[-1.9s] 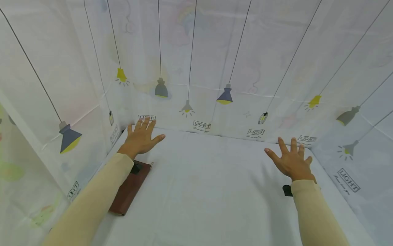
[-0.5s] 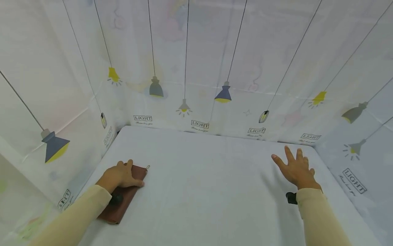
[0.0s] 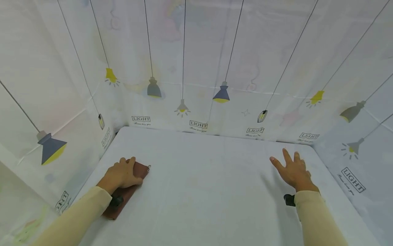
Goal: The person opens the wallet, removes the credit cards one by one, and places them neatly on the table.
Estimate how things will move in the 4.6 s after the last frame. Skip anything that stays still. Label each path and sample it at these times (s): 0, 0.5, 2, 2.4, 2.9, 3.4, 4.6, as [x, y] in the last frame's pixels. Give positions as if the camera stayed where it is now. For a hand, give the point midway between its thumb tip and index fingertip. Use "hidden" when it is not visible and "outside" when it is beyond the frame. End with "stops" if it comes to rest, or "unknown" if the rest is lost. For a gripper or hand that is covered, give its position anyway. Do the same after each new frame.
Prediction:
brown leather zip wallet: [125, 190] [137, 172] [181, 166] [194, 168] [199, 171] [205, 171] [214, 176]
left hand: [143, 168] [155, 155] [204, 163] [218, 167] [226, 172] [206, 164] [204, 171]

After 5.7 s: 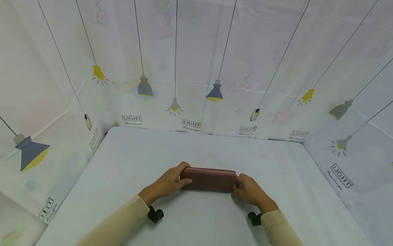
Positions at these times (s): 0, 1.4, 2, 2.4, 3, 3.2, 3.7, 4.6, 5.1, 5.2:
right hand: [236, 188] [241, 189] [240, 184] [240, 182] [242, 179] [243, 177] [243, 174] [241, 172] [238, 173] [237, 173]

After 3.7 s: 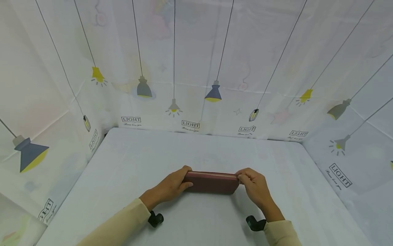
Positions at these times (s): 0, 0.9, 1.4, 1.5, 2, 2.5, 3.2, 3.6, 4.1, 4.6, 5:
left hand: [198, 178] [199, 178] [199, 178] [199, 178] [200, 179] [200, 179] [217, 174] [226, 177] [226, 176] [222, 175] [216, 175]
right hand: [242, 174] [240, 172] [237, 173] [236, 173] [230, 172] [227, 173] [225, 175] [225, 176] [226, 176] [229, 178] [230, 178]

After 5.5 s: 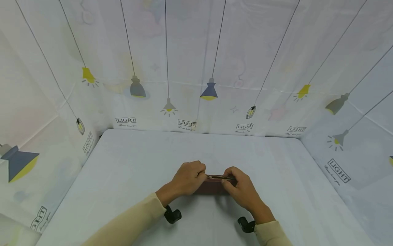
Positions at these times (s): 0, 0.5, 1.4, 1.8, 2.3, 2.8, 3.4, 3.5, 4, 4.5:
left hand: [205, 176] [200, 173] [185, 172] [184, 174] [181, 175] stops

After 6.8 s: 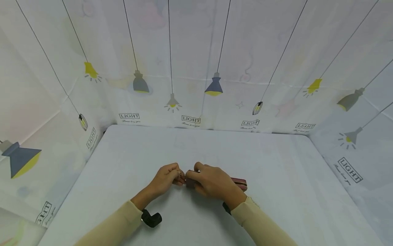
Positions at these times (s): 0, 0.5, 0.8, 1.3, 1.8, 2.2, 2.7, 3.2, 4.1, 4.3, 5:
left hand: [185, 174] [185, 174] [184, 174] [184, 174] [184, 175] [182, 179] [186, 179] [184, 180] [190, 171] [198, 164] [203, 169]
right hand: [198, 179] [198, 178] [197, 179] [196, 179] [197, 180] [196, 180] [197, 180] [204, 178] [226, 171] [226, 172] [234, 169]

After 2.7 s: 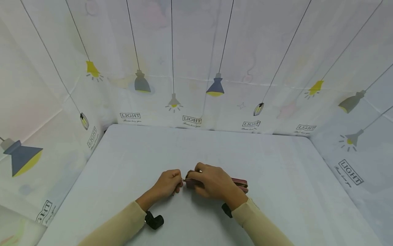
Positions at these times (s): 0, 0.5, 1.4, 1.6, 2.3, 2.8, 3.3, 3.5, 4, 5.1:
left hand: [186, 180] [185, 180] [191, 171] [199, 164] [204, 169] [203, 172] stops
right hand: [197, 180] [205, 179] [227, 172] [227, 173] [235, 170] [236, 171] [236, 173] [237, 174] [240, 174] [239, 175]

